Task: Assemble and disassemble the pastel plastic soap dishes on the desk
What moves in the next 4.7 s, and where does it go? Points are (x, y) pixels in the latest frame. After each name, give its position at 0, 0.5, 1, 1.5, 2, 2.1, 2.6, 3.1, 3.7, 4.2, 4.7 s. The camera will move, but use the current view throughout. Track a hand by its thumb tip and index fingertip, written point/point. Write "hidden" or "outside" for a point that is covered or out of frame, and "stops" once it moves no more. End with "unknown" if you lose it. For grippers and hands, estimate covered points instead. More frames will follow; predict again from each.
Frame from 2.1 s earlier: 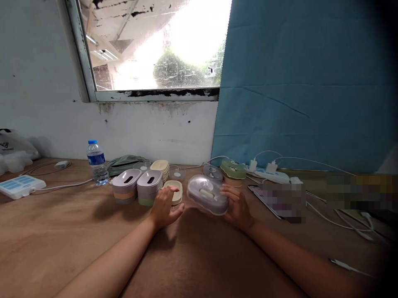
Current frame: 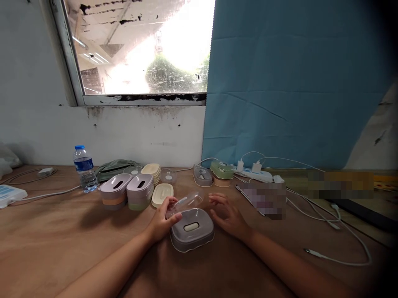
gray slotted soap dish body: (192, 231) (192, 231) (192, 231) (192, 231) (192, 231) (192, 231) (192, 231) (192, 231) (192, 231) (194, 232) (200, 221)
clear soap dish lid: (185, 204) (203, 221) (200, 206) (197, 209) (192, 203) (190, 195) (177, 173) (174, 175) (171, 175) stops
left hand: (181, 214)/(179, 202) (190, 243)/(189, 209) (187, 226)/(197, 224) (185, 226)/(188, 221) (183, 221)/(186, 218) (183, 212)/(186, 209) (175, 175)/(177, 174) (176, 179)/(173, 176) (187, 183)/(186, 181) (204, 246)/(205, 202) (214, 210)/(199, 198)
right hand: (214, 211)/(210, 199) (216, 206)/(213, 200) (212, 202)/(208, 205) (211, 200)/(208, 208) (214, 196)/(208, 205) (214, 196)/(209, 205) (212, 203)/(210, 207) (211, 205)/(210, 207) (211, 205)/(210, 208) (210, 205)/(210, 207) (216, 200)/(219, 211)

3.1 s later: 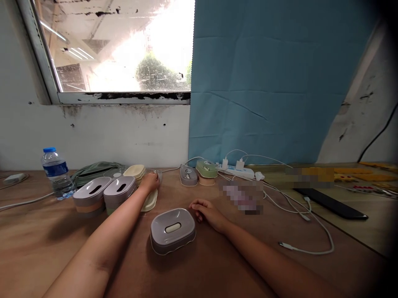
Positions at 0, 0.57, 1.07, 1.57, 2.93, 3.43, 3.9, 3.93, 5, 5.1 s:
gray slotted soap dish body: (173, 231) (173, 231) (172, 235) (179, 222) (185, 226) (185, 233) (180, 239) stops
cream soap dish tray: (173, 228) (173, 228) (176, 229) hidden hidden (198, 195) (196, 204) (196, 203) (145, 187) (146, 191)
left hand: (160, 180)/(158, 176) (169, 183)/(169, 182) (181, 249)/(186, 202) (192, 211)/(181, 199) (196, 226)/(183, 206) (203, 236)/(187, 211) (188, 217)/(190, 215) (188, 219)/(191, 216) (153, 203)/(158, 201) (150, 203)/(155, 200)
right hand: (192, 205)/(191, 208) (192, 206)/(191, 208) (191, 206)/(191, 208) (196, 200)/(199, 211) unknown

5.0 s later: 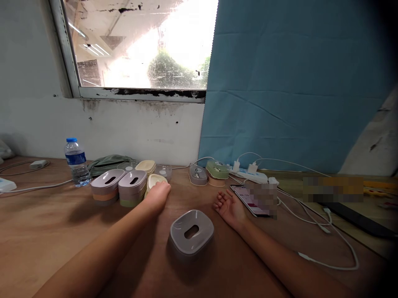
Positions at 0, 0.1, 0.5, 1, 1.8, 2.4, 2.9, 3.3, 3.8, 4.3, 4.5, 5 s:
gray slotted soap dish body: (192, 233) (192, 233) (192, 233) (192, 233) (198, 232) (190, 198) (195, 201) (193, 194) (188, 187) (180, 182) (179, 181) (178, 174)
cream soap dish tray: (157, 182) (158, 186) (159, 188) (158, 188) (156, 190) stops
left hand: (165, 198)/(170, 197) (162, 198)/(167, 196) (156, 202)/(160, 198) (154, 205)/(159, 199) (195, 268)/(197, 224) (199, 203)/(190, 204) (196, 204)/(199, 203) (185, 219)/(185, 217) (172, 212)/(172, 210) stops
right hand: (225, 190)/(221, 192) (225, 191)/(222, 192) (225, 192)/(222, 192) (225, 192)/(222, 193) (224, 191)/(221, 193) (216, 195)/(214, 197) (202, 218)/(198, 198) (201, 205)/(200, 204) (189, 192)/(194, 188) (183, 188)/(191, 181) (182, 186)/(186, 185) (177, 183)/(181, 179)

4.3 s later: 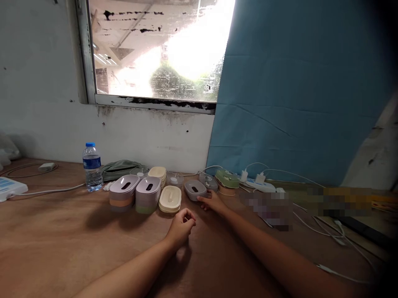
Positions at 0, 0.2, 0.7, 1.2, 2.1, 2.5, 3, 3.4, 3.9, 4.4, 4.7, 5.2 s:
gray slotted soap dish body: (195, 190) (193, 189) (190, 182) stops
gray slotted soap dish body: (208, 181) (208, 181) (208, 181) (208, 181) (207, 184) (216, 199) (220, 238) (217, 241) (221, 245) stops
clear soap dish lid: (208, 178) (208, 178) (208, 178) (208, 178) (208, 180) (216, 194) (219, 228) (218, 231) (220, 226) (224, 214) (223, 218) (220, 215)
left hand: (194, 222)/(194, 220) (194, 224)/(195, 221) (194, 223)/(194, 220) (195, 222)/(195, 220) (195, 222)/(194, 220) (195, 224)/(195, 222) (208, 239)/(207, 216) (215, 254)/(209, 216) (215, 255)/(214, 217) (203, 240)/(214, 238) (202, 232)/(210, 233) (197, 222)/(202, 224)
right hand: (197, 196)/(204, 189) (195, 194)/(198, 193) (190, 191)/(193, 187) (191, 192)/(192, 183) (207, 194)/(208, 181) (216, 213)/(216, 196) (231, 237)/(233, 227) (238, 260)/(220, 212) (242, 249)/(226, 209) (245, 217)/(230, 207) (243, 215)/(226, 215) (240, 217)/(225, 214)

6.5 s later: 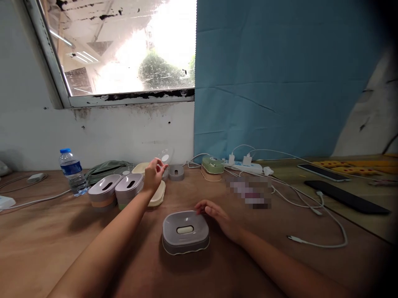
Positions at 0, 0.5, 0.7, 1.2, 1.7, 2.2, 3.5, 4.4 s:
gray slotted soap dish body: (186, 233) (186, 233) (186, 233) (186, 233) (188, 233) (191, 223) (186, 207) (185, 207)
clear soap dish lid: (164, 158) (166, 170) (167, 170) (167, 170) (160, 171) stops
cream soap dish tray: (185, 230) (185, 230) (185, 230) (185, 230) (188, 229) (192, 220) (201, 220) (212, 212)
left hand: (166, 165)/(162, 166) (165, 170)/(164, 168) (164, 171)/(164, 168) (165, 172)/(164, 167) (181, 177)/(178, 173) (198, 244)/(199, 198) (193, 206)/(196, 191) (192, 198)/(187, 197)
right hand: (206, 207)/(198, 209) (205, 209)/(199, 212) (202, 212)/(198, 213) (201, 214)/(199, 215) (202, 235)/(194, 213) (203, 240)/(196, 202) (215, 212)/(209, 188) (222, 193)/(210, 187)

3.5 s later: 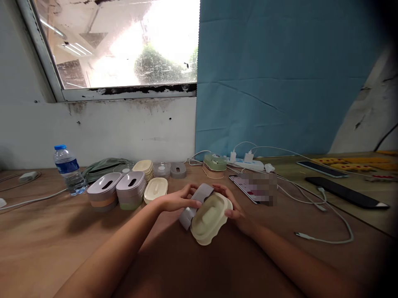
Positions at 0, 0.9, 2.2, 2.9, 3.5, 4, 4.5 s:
cream soap dish tray: (210, 219) (220, 210) (232, 205) (224, 199) (162, 183) (157, 186) (158, 186)
left hand: (201, 204)/(202, 189) (200, 196)/(193, 195) (199, 214)/(208, 205) (222, 220)/(223, 211) (172, 195)/(174, 195) (159, 197)/(163, 193) (161, 198)/(163, 192)
right hand: (225, 210)/(215, 186) (230, 190)/(216, 184) (245, 185)/(228, 187) (237, 188)/(226, 185) (230, 187)/(222, 186) stops

